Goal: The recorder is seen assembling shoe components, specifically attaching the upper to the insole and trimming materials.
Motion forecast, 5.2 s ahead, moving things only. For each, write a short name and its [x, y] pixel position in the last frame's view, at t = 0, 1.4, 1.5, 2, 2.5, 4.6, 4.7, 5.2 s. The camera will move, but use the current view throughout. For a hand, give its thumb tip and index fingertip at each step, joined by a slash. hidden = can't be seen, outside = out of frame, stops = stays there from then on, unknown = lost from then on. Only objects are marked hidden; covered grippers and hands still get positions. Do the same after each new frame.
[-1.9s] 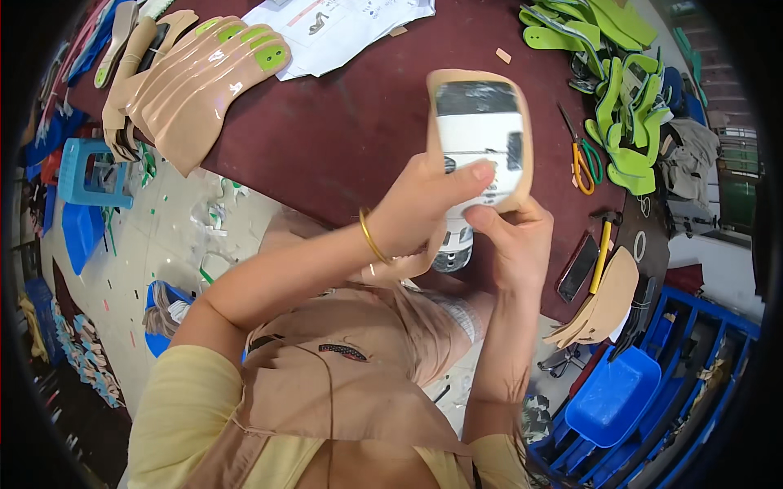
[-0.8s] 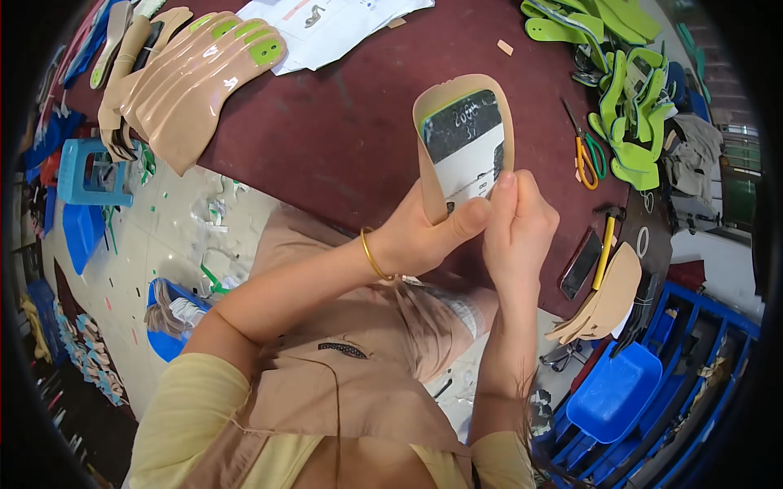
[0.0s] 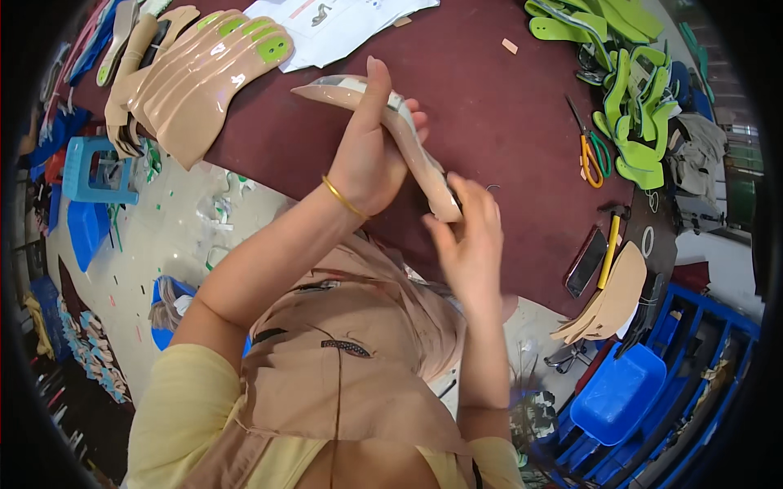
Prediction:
beige-covered insole with green heel: [391, 128] [397, 152] [397, 154] [398, 156] [403, 145] stops
left hand: [386, 75]/[423, 103] [433, 189]/[454, 182] [433, 189]/[454, 182] [444, 205]/[458, 187] [494, 195]/[493, 188] [495, 183]/[493, 182] [495, 180]/[492, 180] [489, 180]/[495, 156]
right hand: [431, 220]/[457, 178] [501, 230]/[510, 251] [503, 227]/[514, 250] [522, 217]/[517, 233] [513, 205]/[515, 200] [547, 194]/[547, 201] [573, 199]/[569, 208] [507, 193]/[521, 191]

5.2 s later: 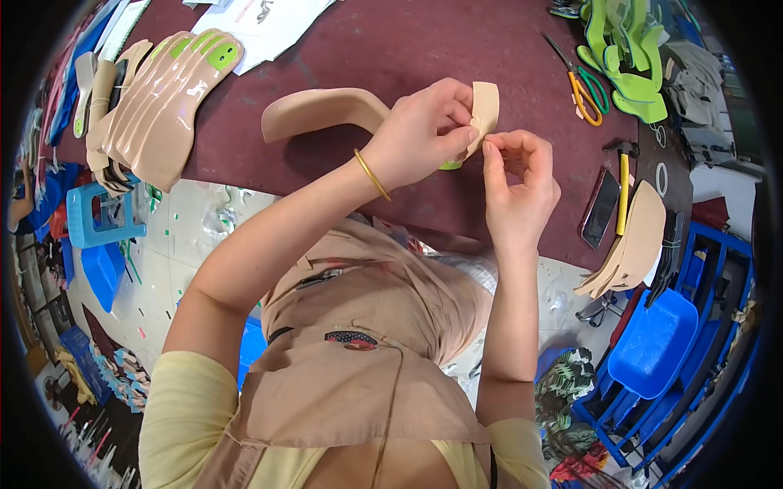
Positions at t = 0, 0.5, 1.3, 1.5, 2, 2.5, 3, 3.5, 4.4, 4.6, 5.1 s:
beige-covered insole with green heel: [371, 112] [369, 115] [427, 154] [396, 182] [373, 199] [398, 193] [321, 157] [325, 176] [326, 175] [330, 172] [334, 176]
left hand: [470, 134]/[472, 107] [471, 147]/[474, 115] [403, 160]/[399, 144] [392, 203]/[377, 175] [364, 232]/[347, 205] [404, 215]/[418, 175] [381, 195]/[413, 175] [371, 208]/[401, 199] [366, 201]/[399, 192] stops
right hand: [492, 144]/[507, 139] [516, 139]/[532, 130] [456, 183]/[465, 146] [512, 201]/[512, 175] [492, 228]/[505, 223] [449, 208]/[455, 211] [365, 239]/[367, 224] [424, 202]/[435, 187] [446, 201]/[458, 191] [551, 221]/[559, 223] [417, 197]/[416, 191]

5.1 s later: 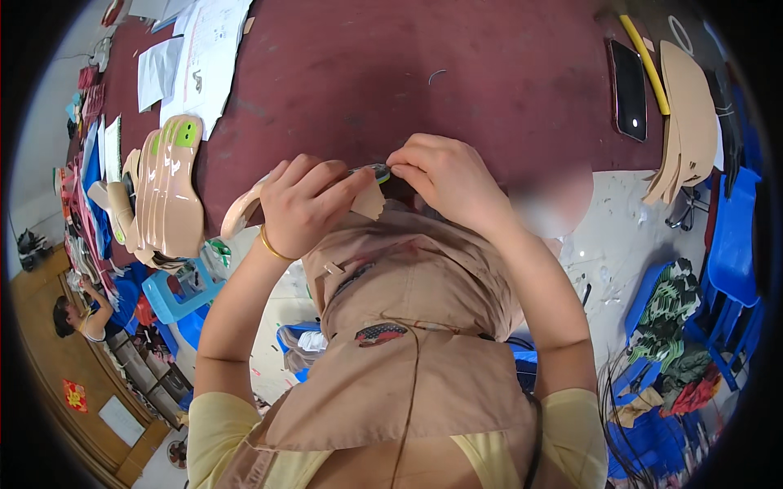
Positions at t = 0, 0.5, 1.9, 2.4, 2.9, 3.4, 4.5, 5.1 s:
left hand: [346, 190]/[367, 173] [343, 194]/[363, 174] [350, 185]/[366, 168] [356, 176]/[365, 168] [357, 179]/[363, 163] [342, 178]/[353, 161] [336, 169]/[343, 148] [338, 183]/[341, 155]
right hand: [401, 166]/[400, 160] [398, 171]/[401, 170] [370, 144]/[383, 151] [372, 149]/[386, 156] [375, 187]/[384, 156] [445, 153]/[406, 144] [406, 108]/[368, 133] [360, 142]/[368, 122]

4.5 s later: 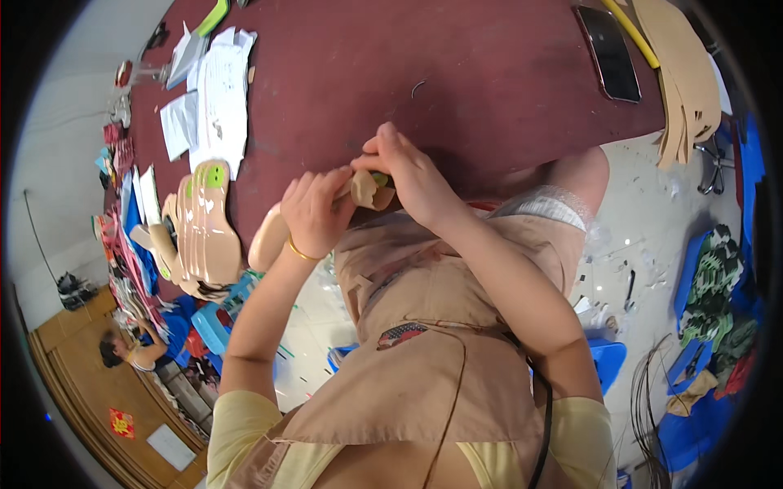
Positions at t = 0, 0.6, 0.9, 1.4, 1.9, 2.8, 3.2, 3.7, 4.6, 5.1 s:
beige-covered insole with green heel: [324, 200] [317, 216] [317, 212] [319, 207] [338, 219] [361, 216] [362, 213] [353, 251] [349, 235] [371, 231]
green and orange scissors: outside outside outside outside outside outside outside [387, 164] [415, 24] [415, 24]
small beige offcut: hidden hidden hidden hidden hidden hidden hidden [382, 116] [283, 107] [283, 107]
left hand: [349, 190]/[349, 170] [353, 202]/[347, 176] [369, 199]/[356, 172] [373, 199]/[361, 187] [346, 232]/[319, 220] [365, 166]/[366, 157] [333, 131]/[356, 135] [317, 139]/[337, 139] [305, 150]/[330, 148] [316, 154]/[347, 148]
right hand: [389, 126]/[370, 154] [353, 162]/[366, 144] [398, 204]/[393, 171] [395, 194]/[377, 162] [465, 164]/[476, 153] [376, 164]/[384, 165] outside [450, 215]/[404, 119] [356, 209]/[347, 192] [362, 165]/[383, 178]

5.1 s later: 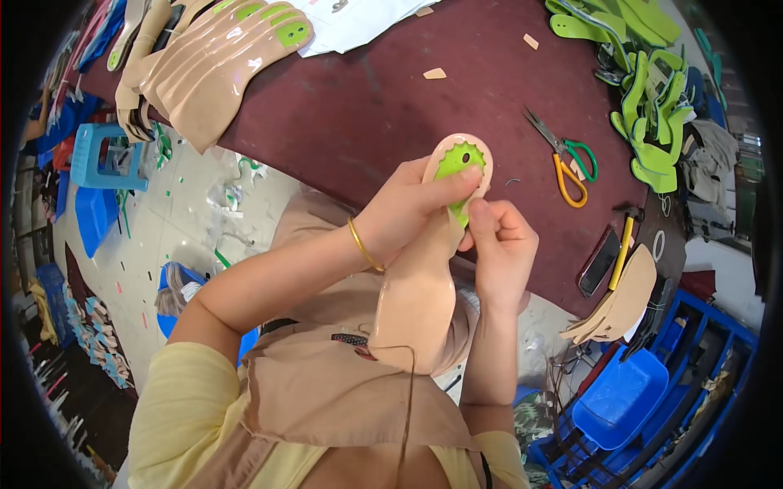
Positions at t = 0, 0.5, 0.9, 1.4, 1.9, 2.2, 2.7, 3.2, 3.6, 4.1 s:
beige-covered insole with green heel: [431, 251] [442, 250] [431, 234] [430, 278] [438, 254] [414, 155] [397, 144] [398, 140] [395, 129] [392, 125]
green and orange scissors: [564, 156] [564, 156] [564, 156] [564, 156] [564, 156] [564, 156] [580, 187] [562, 144] [464, 89] [466, 75]
bunch of beige scraps: [577, 170] [577, 170] [577, 170] [577, 170] [577, 170] [577, 170] [544, 193] [501, 222] [510, 228] [510, 228]
left hand: [475, 169]/[480, 183] [473, 179]/[473, 193] [458, 187]/[462, 188] [440, 200]/[482, 238] [462, 202]/[478, 247] [485, 182]/[462, 162] [466, 182]/[469, 129] [463, 174]/[467, 125] [355, 113]/[355, 100] [338, 115]/[342, 108]
right hand: [473, 203]/[466, 220] [490, 193]/[469, 207] [462, 214]/[485, 203] [467, 234]/[471, 179] [489, 195]/[471, 192] [497, 181]/[528, 155] [590, 191]/[559, 179] [574, 148]/[536, 148] [490, 101]/[448, 109] [489, 72]/[469, 91]

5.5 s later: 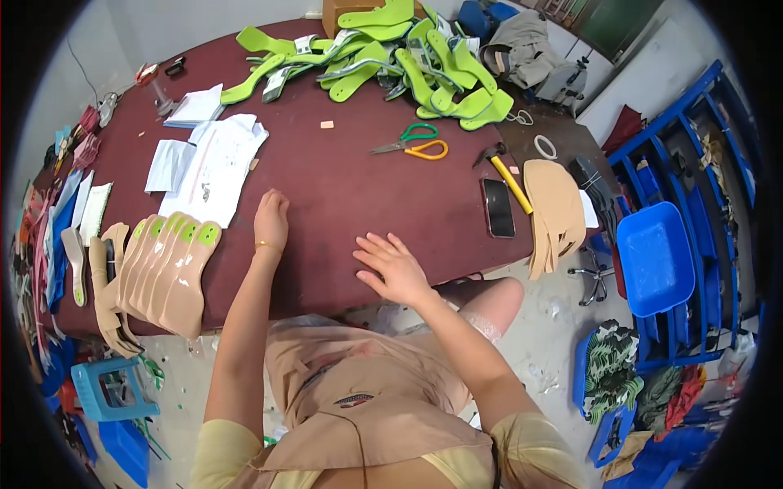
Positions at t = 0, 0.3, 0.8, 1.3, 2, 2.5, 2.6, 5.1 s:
lime green insole: [253, 78] [253, 78] [253, 78] [253, 78] [282, 63] [433, 52] [409, 56] hidden
left hand: [288, 200]/[285, 200] [392, 298]/[396, 293] [391, 207]/[407, 215] [280, 138]/[296, 138] [306, 136]/[317, 133] [314, 134]/[322, 134] [312, 134]/[320, 135] [311, 135]/[314, 135]
right hand: [363, 273]/[361, 252] [404, 239]/[399, 232] [381, 197]/[382, 183] [300, 145]/[300, 141] [323, 31]/[327, 30] [474, 52]/[488, 52] [449, 52]/[467, 50] unknown

